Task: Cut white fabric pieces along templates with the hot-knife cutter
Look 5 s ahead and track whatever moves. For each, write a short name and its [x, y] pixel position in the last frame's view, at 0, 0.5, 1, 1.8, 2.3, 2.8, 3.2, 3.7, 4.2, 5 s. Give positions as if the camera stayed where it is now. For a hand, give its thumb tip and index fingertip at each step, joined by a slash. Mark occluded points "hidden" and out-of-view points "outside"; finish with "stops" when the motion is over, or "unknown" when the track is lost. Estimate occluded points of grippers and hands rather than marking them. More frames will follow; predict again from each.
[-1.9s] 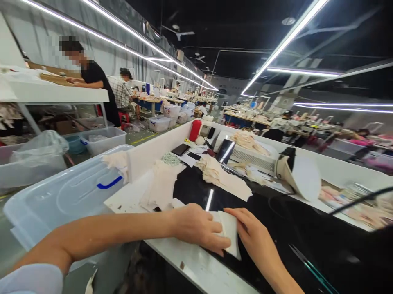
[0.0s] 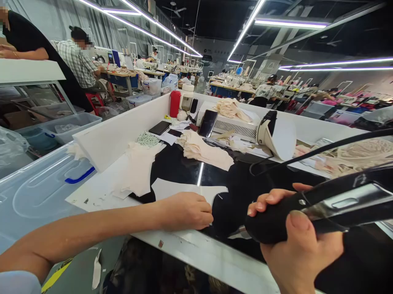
black hot-knife cutter: [325, 208] [292, 192] [290, 191] [288, 190] [286, 189] [286, 189] [285, 189] [287, 188] [284, 188] [283, 185]
left hand: [210, 222]/[202, 223] [210, 221]/[207, 223] [211, 218]/[209, 218] [207, 218]/[209, 220] [207, 222]/[206, 219] [206, 223]/[202, 219] [206, 223]/[203, 219] [205, 222]/[203, 219] [205, 220]/[204, 216] [205, 217]/[203, 215]
right hand: [284, 202]/[296, 189] [253, 191]/[269, 180] [252, 190]/[267, 180] [252, 189]/[266, 179] [252, 188]/[265, 178] [251, 188]/[265, 179] [251, 186]/[264, 178] [252, 186]/[265, 177] [249, 186]/[263, 177] [246, 184]/[262, 176]

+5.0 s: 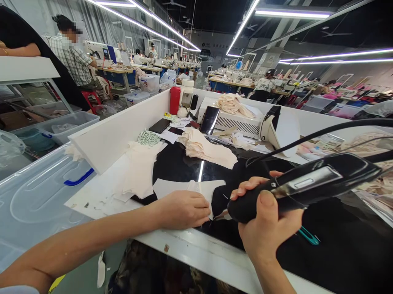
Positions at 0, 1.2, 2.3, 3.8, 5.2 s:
white fabric piece with template: [189, 188] [188, 188] [190, 188] [179, 196] [177, 196]
black hot-knife cutter: [298, 187] [293, 183] [299, 188] [320, 183] [314, 181]
left hand: [211, 218]/[209, 216] [211, 221]/[209, 219] [206, 217]/[207, 219] [221, 222]/[228, 216] [221, 220]/[226, 213]
right hand: [258, 186]/[273, 176] [258, 182]/[272, 173] [263, 186]/[276, 176] [280, 178]/[292, 182] [276, 177]/[286, 180]

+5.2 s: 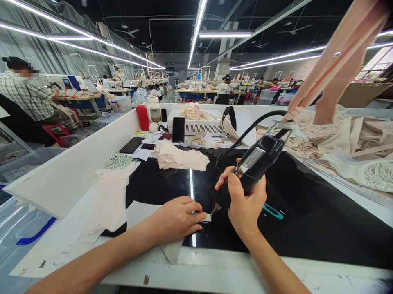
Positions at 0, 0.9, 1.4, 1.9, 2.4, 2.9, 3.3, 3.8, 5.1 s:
black hot-knife cutter: [253, 169] [254, 172] [254, 172] [255, 175] [256, 172] [239, 168] [247, 170] [249, 173] [249, 175]
left hand: [202, 227]/[207, 218] [201, 227]/[205, 217] [200, 227]/[205, 217] [193, 225]/[197, 220] [193, 225]/[196, 220] [194, 225]/[197, 221] [194, 225]/[196, 220] [193, 225]/[196, 220] [190, 222]/[197, 214]
right hand: [227, 173]/[236, 173] [230, 176]/[239, 177] [228, 177]/[238, 177] [229, 178]/[240, 169] [231, 174]/[245, 165] [216, 172]/[229, 164] [225, 172]/[238, 163] [224, 176]/[236, 166] [224, 178]/[236, 170]

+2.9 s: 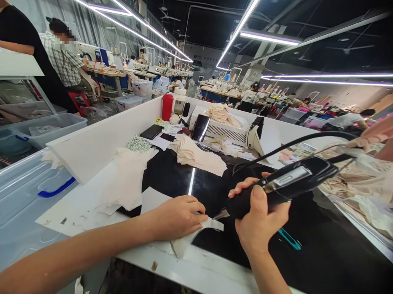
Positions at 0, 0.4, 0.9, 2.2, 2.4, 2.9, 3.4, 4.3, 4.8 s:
black hot-knife cutter: [280, 185] [290, 190] [295, 194] [290, 196] [290, 197] [293, 203] [295, 208] [273, 189] [263, 183]
left hand: [203, 225]/[206, 222] [203, 225]/[205, 221] [203, 225]/[206, 222] [200, 222]/[208, 216] [193, 217]/[204, 220] [191, 221]/[191, 226] [200, 251]/[201, 228] [198, 253]/[203, 229] [197, 254]/[203, 230]
right hand: [252, 182]/[265, 177] [263, 185]/[276, 179] [264, 189]/[275, 182] [259, 191]/[272, 186] [258, 192]/[271, 185] [258, 196]/[275, 191] [257, 201]/[274, 196] [245, 187]/[258, 180] [237, 181]/[247, 177]

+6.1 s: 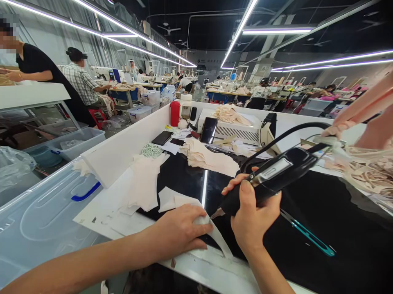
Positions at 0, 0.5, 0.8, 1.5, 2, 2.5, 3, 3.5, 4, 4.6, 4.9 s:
white fabric piece with template: [184, 203] [183, 201] [187, 201] [200, 202] [202, 207] [194, 209] [193, 207] [193, 206] [193, 204] [193, 202] [194, 201]
black hot-knife cutter: [268, 179] [261, 173] [258, 173] [301, 186] [295, 192] [296, 195] [298, 197] [301, 194] [292, 192] stops
left hand: [209, 252]/[211, 230] [208, 250]/[212, 229] [205, 231]/[210, 220] [199, 218]/[197, 215] [200, 220]/[198, 215] [209, 232]/[207, 240] [214, 234]/[217, 234] [213, 237]/[215, 231] [213, 239]/[216, 232] [207, 239]/[214, 228] [206, 239]/[214, 228]
right hand: [240, 178]/[253, 172] [236, 174]/[247, 169] [235, 171]/[246, 168] [270, 183]/[281, 177] [262, 191]/[275, 181] [262, 194]/[274, 185] [263, 195]/[274, 186] [263, 192]/[275, 185] [257, 191]/[270, 183] stops

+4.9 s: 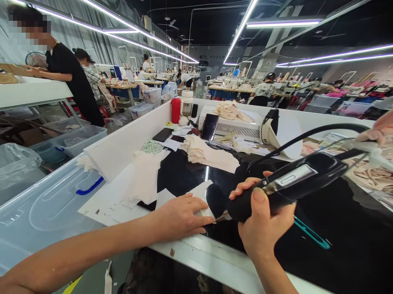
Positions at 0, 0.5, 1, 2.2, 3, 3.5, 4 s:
white fabric piece with template: [193, 195] [195, 195] [196, 196] [196, 207] [200, 208] [199, 206] [200, 211]
black hot-knife cutter: [286, 185] [287, 181] [275, 173] [284, 188] [283, 188] [277, 181] [280, 187]
left hand: [204, 231]/[212, 221] [205, 231]/[213, 221] [204, 231]/[213, 222] [209, 249]/[213, 230] [206, 235]/[210, 227] [205, 236]/[211, 227] [204, 248]/[211, 234]
right hand: [250, 184]/[266, 177] [255, 180]/[268, 173] [246, 174]/[257, 169] [249, 187]/[261, 178] [247, 187]/[261, 178] [245, 180]/[259, 173] [247, 187]/[259, 179]

